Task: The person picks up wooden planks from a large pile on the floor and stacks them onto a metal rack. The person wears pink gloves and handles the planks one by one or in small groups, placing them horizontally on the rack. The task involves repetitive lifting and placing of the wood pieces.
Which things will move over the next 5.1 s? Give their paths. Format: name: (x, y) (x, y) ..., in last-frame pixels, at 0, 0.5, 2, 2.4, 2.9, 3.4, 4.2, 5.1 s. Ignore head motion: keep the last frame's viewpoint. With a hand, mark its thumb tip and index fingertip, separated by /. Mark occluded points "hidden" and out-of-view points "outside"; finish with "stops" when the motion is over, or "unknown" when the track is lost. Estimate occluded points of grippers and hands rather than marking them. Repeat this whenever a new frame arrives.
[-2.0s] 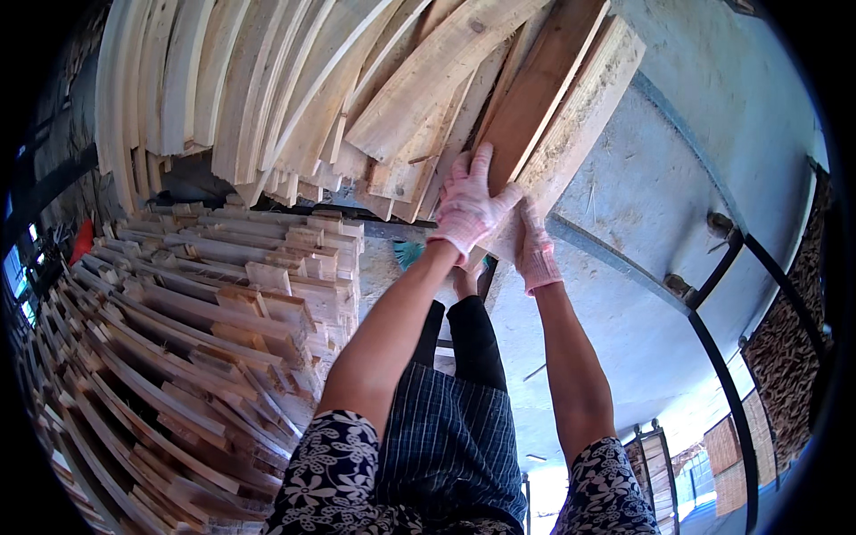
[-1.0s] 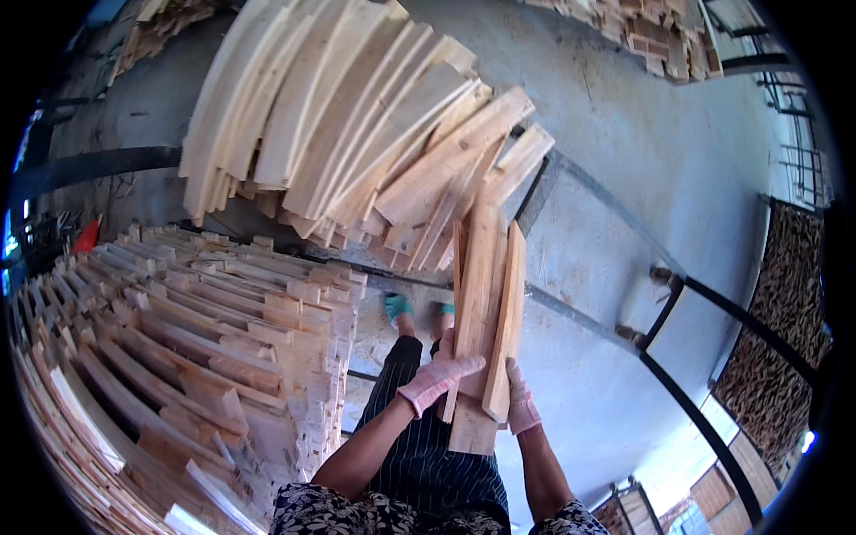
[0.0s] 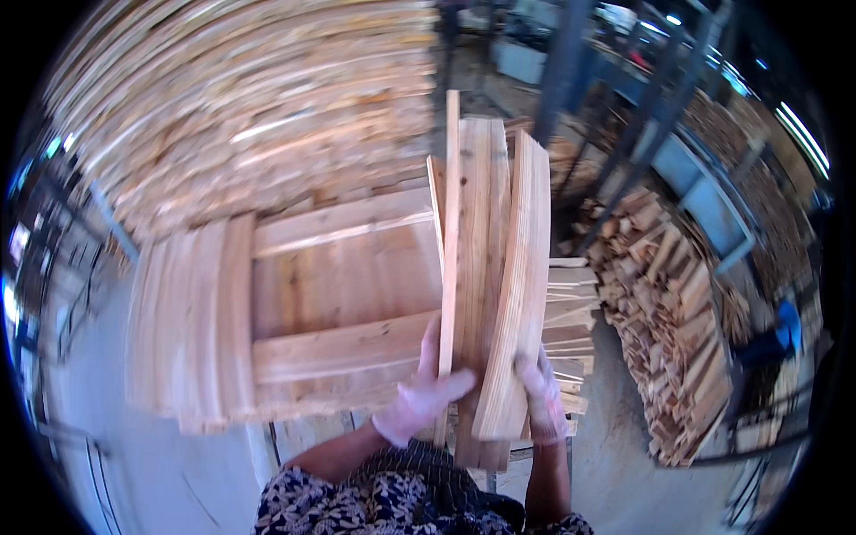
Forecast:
bundle of wooden planks: (492, 281) (407, 277) (410, 292) (429, 297) (441, 280) (322, 312) (328, 308) hidden
narrow pale wooden plank: (449, 261) (304, 305) (267, 309) (267, 300) (267, 300) (267, 300) hidden hidden
brown knotted wooden plank: hidden (388, 266) (388, 266) (388, 266) (388, 292) (238, 312) hidden hidden
left hand: (467, 373)/(435, 319) (337, 377)/(311, 342) (258, 361)/(242, 342) (296, 349)/(286, 315) (383, 276)/(367, 265) (263, 310)/(250, 294) (257, 323)/(241, 307) (485, 436)/(481, 434)
right hand: (516, 360)/(517, 338) (409, 288)/(446, 239) (265, 313)/(280, 287) (416, 294)/(448, 256) (422, 274)/(452, 227) (305, 310)/(331, 268) (319, 272)/(331, 257) (478, 455)/(475, 458)

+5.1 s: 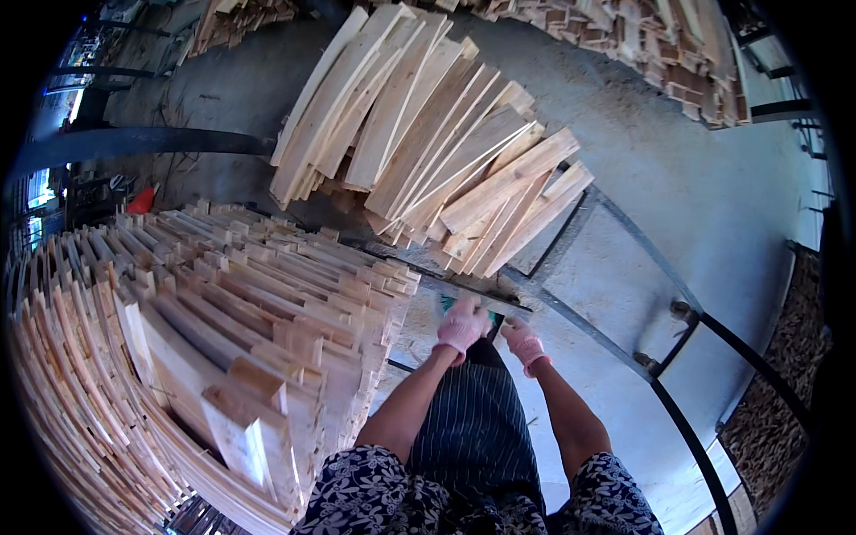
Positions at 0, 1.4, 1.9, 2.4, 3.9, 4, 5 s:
bundle of pale wooden planks: (448, 147) (475, 170) (481, 249) (475, 324) (189, 418) (191, 412) (194, 400)
small stack of wooden planks: hidden hidden hidden hidden (218, 460) (218, 458) outside
left hand: (483, 308)/(479, 304) (468, 246)/(457, 249) (492, 284)/(474, 274) (492, 368)/(465, 325) (234, 466)/(213, 464) (231, 466)/(211, 463) outside
right hand: (501, 326)/(504, 321) (480, 224)/(488, 234) (496, 275)/(488, 270) (491, 342)/(480, 328) (244, 433)/(200, 392) (236, 424)/(191, 380) (218, 401)/(172, 356)

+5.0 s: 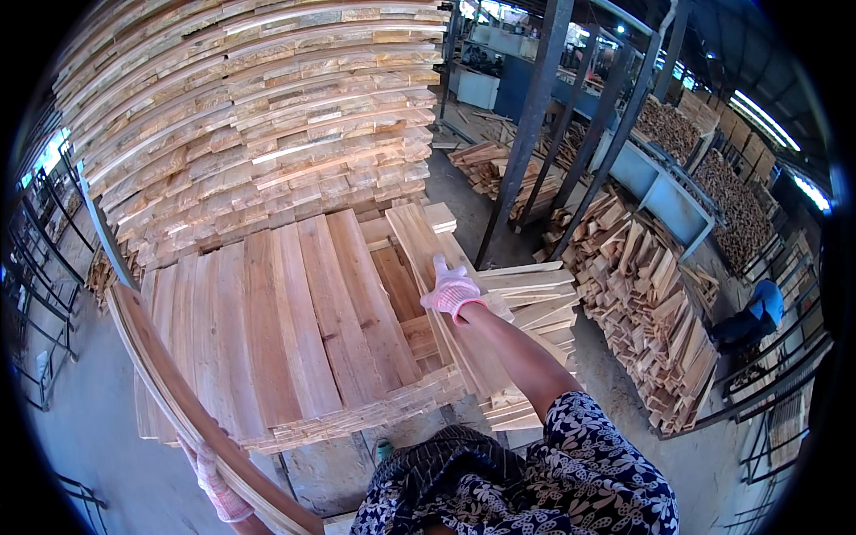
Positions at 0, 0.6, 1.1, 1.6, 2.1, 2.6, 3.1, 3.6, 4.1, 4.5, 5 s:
bundle of pale wooden planks: (444, 284) (298, 313) (252, 365) (193, 290) (185, 288) (180, 290) (162, 306) stops
small stack of wooden planks: (187, 421) (180, 447) (269, 515) (254, 469) (246, 474) (246, 496) (233, 461) (180, 423) (194, 402) (193, 408) (189, 412)
left hand: (201, 448)/(198, 423) (204, 467)/(203, 434) (260, 509)/(261, 506) (254, 453)/(253, 478) (260, 459)/(252, 484) (246, 483)/(240, 502) (224, 452)/(227, 475) (185, 415)/(181, 424) (241, 416)/(217, 365) (231, 422)/(214, 370) (228, 424)/(209, 371)
right hand: (428, 302)/(443, 259) (349, 335)/(318, 281) (318, 369)/(278, 329) (235, 299)/(206, 261) (211, 293)/(192, 265) (205, 294)/(186, 267) (198, 352)/(172, 342) (256, 419)/(214, 391) (276, 398)/(236, 375) (266, 401)/(230, 379) (252, 398)/(219, 372)

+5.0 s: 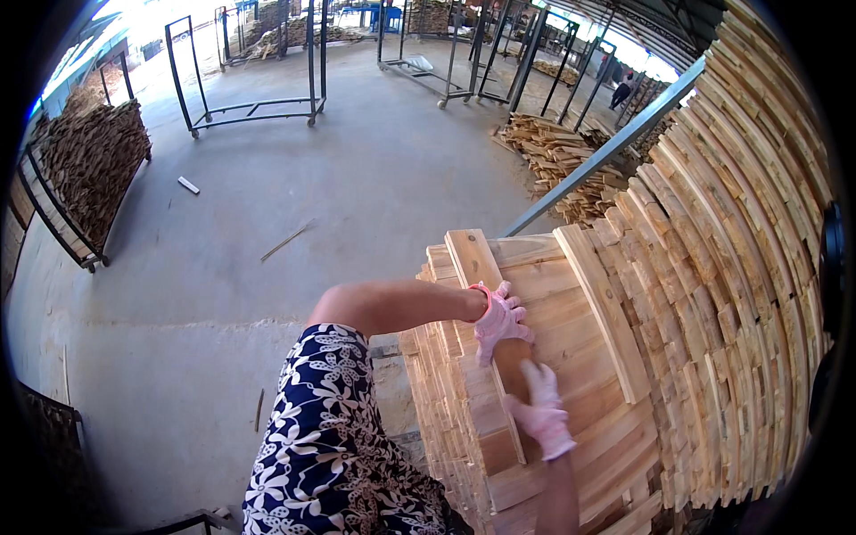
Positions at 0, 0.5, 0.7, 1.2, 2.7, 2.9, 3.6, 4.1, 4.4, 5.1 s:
small stack of wooden planks: (498, 334) (510, 332) (506, 357) (495, 281) stops
pale wooden plank: hidden (628, 502) outside (607, 507) hidden hidden hidden hidden hidden hidden
left hand: (478, 365)/(527, 340) (464, 344)/(507, 304) (461, 345)/(514, 318) (544, 443)/(574, 430) outside outside outside outside outside outside
right hand: (513, 403)/(535, 364) (607, 487)/(641, 480) outside (581, 490)/(595, 495) outside outside outside outside outside outside

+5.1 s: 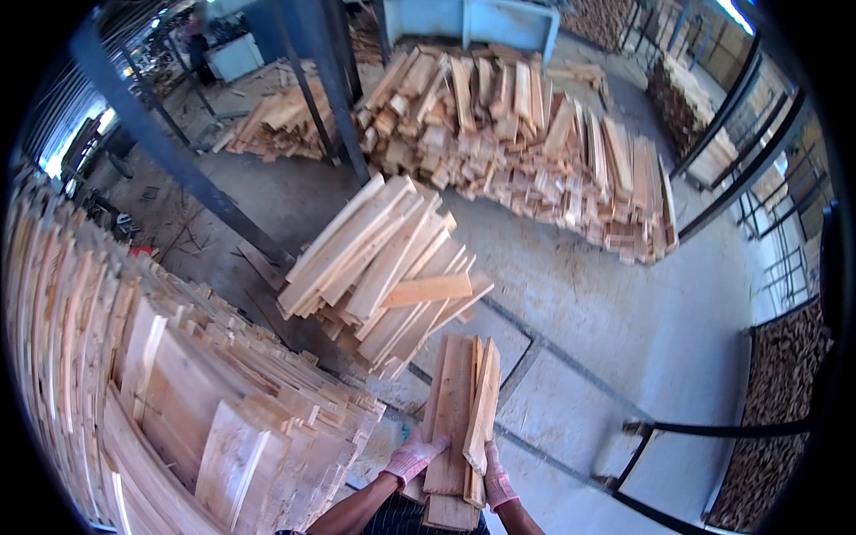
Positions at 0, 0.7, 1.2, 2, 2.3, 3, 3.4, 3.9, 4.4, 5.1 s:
bundle of wide wooden planks: (461, 421) (164, 476) hidden hidden hidden outside stops
wooden plank: hidden hidden hidden hidden outside (149, 526) (182, 420) (167, 415) (196, 388) (149, 442)
wide wooden plank: hidden hidden hidden hidden outside outside hidden (168, 464) (154, 463) (154, 463)
left hand: (448, 441)/(414, 432) (253, 514)/(220, 479) unknown
right hand: (492, 443)/(471, 447) (291, 522)/(295, 436) outside/(152, 519) outside/(141, 516) outside/(125, 501) (158, 516)/(146, 472) (191, 416)/(168, 380) (135, 387)/(158, 358) (192, 381)/(180, 338) outside/(133, 497)

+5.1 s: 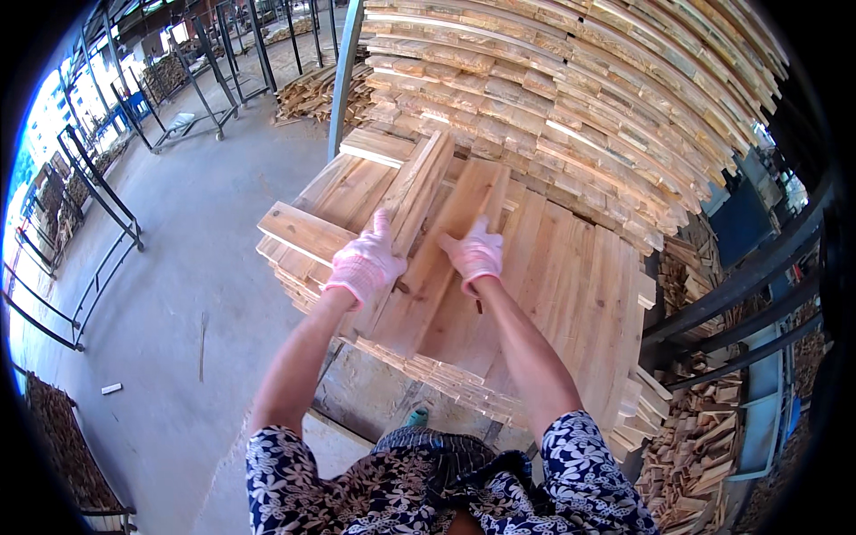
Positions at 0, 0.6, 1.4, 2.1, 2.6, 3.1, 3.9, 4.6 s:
bundle of wide wooden planks: (405, 214) (391, 222) (416, 237) (387, 226) (390, 226) (361, 266) (515, 411) (521, 406)
brown wooden plank: (455, 241) (506, 282) (529, 315) stops
small stack of wooden planks: hidden hidden (441, 240) (447, 254) (557, 299) (585, 310) (585, 245) (586, 236)
left hand: (396, 260)/(373, 212) (378, 245)/(354, 202) (438, 278)/(419, 234) (406, 224)/(383, 193) (410, 218)/(390, 186) (381, 307)/(356, 254) (509, 407)/(508, 403) (520, 397)/(519, 400)
right hand: (444, 236)/(483, 217) (507, 272)/(542, 245) (633, 329)/(635, 320) (420, 231)/(467, 209) (537, 308)/(544, 255) (585, 330)/(593, 285) (563, 251)/(560, 219) (567, 247)/(563, 214)

